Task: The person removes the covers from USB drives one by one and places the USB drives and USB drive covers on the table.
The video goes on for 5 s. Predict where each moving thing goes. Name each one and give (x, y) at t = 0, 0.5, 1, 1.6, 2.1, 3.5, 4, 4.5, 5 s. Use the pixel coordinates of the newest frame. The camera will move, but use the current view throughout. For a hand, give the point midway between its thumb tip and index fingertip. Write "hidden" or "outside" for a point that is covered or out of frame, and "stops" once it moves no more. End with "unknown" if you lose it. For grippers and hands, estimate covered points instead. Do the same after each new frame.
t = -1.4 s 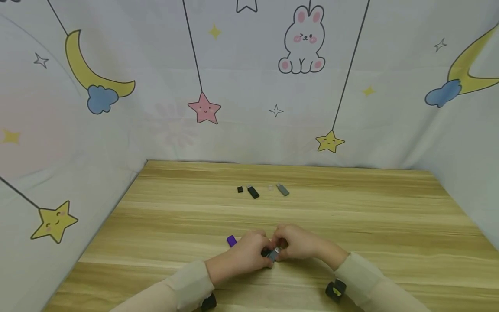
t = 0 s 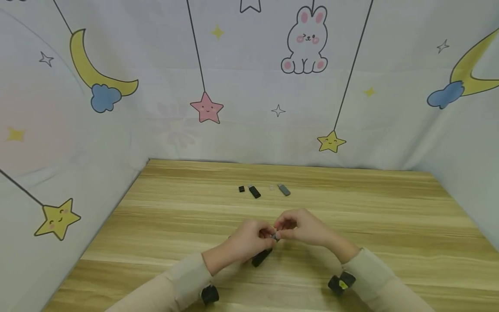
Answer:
clear USB cap: hidden hidden (275, 223) (272, 222) (271, 223) (273, 236) stops
left hand: (271, 239) (271, 231) (270, 229) (268, 229) (267, 225) (271, 237) stops

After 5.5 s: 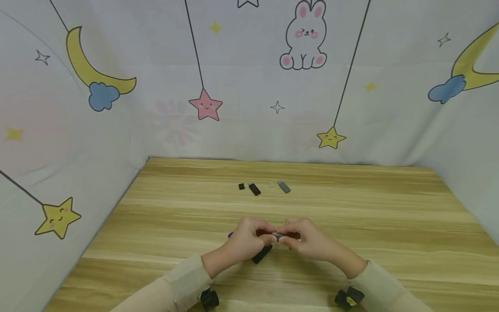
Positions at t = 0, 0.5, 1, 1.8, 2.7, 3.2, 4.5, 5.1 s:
gray USB drive: (280, 236) (281, 238) (285, 234) (305, 196) (319, 173) (316, 169) (315, 180) (312, 182)
clear USB cap: (274, 234) (275, 235) (278, 231) (283, 193) (295, 166) (299, 162) (299, 178) hidden
left hand: (273, 234) (273, 236) (276, 229) (280, 193) (292, 166) (296, 163) (296, 176) (299, 181)
right hand: (271, 237) (272, 239) (277, 233) (300, 197) (310, 170) (308, 165) (309, 179) (307, 182)

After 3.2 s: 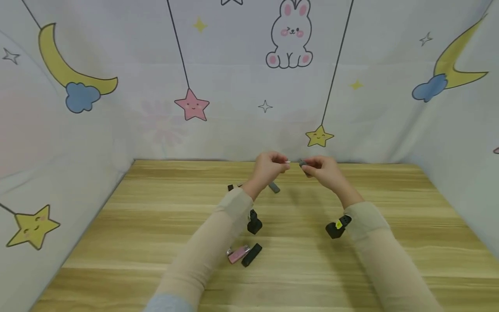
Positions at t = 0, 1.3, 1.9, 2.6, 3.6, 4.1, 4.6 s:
gray USB drive: (305, 168) (304, 179) (302, 181) stops
clear USB cap: (288, 162) (289, 177) hidden hidden hidden (292, 182) (292, 182)
left hand: (285, 163) (285, 176) (288, 181) (288, 182) (287, 181) (284, 169) (281, 155)
right hand: (297, 165) (298, 178) (296, 181) (297, 182) (297, 181) (302, 176) (299, 165)

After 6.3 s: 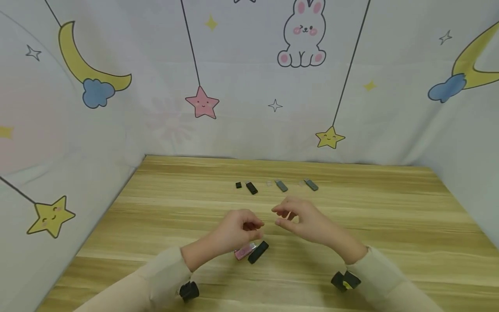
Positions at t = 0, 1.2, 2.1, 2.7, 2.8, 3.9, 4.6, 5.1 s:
black USB drive: (257, 254) (257, 254) (260, 253) (261, 255) (262, 255) (263, 252) (265, 234) (265, 230)
black USB cap: (264, 245) (264, 245) (267, 247) (268, 249) (268, 249) (270, 245) (273, 225) (272, 221)
left hand: (260, 229) (253, 254) (252, 256) (254, 260) (254, 260) (259, 256) (262, 237) (264, 232)
right hand: (269, 216) (257, 241) (259, 249) (261, 251) (261, 251) (263, 249) (263, 226) (263, 227)

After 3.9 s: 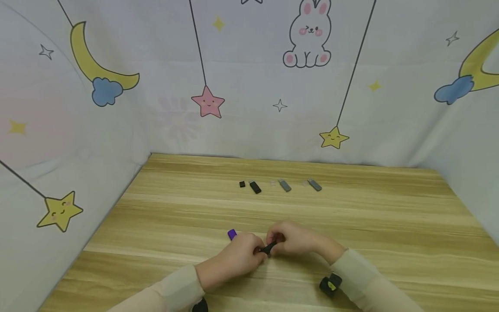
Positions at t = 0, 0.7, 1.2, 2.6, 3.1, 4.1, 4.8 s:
black USB drive: (266, 250) (269, 231) (269, 228) (271, 236) (272, 241) (268, 251) (269, 253)
black USB cap: (273, 244) (276, 224) (275, 220) (268, 222) (265, 232) (261, 247) (261, 249)
left hand: (261, 254) (265, 235) (267, 231) (262, 227) (264, 230) (263, 248) (263, 250)
right hand: (266, 248) (267, 225) (266, 226) (261, 228) (261, 238) (259, 251) (259, 254)

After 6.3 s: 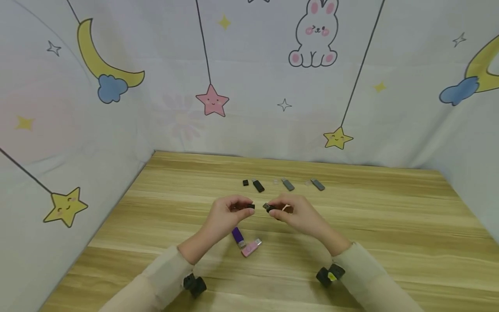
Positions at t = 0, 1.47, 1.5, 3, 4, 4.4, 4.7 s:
black USB drive: (270, 208) (265, 199) (265, 198) (262, 205) stops
black USB cap: (252, 206) (251, 194) (251, 194) (250, 201) stops
left hand: (249, 206) (249, 194) (249, 194) (246, 201) stops
right hand: (263, 209) (259, 194) (259, 194) (255, 199) stops

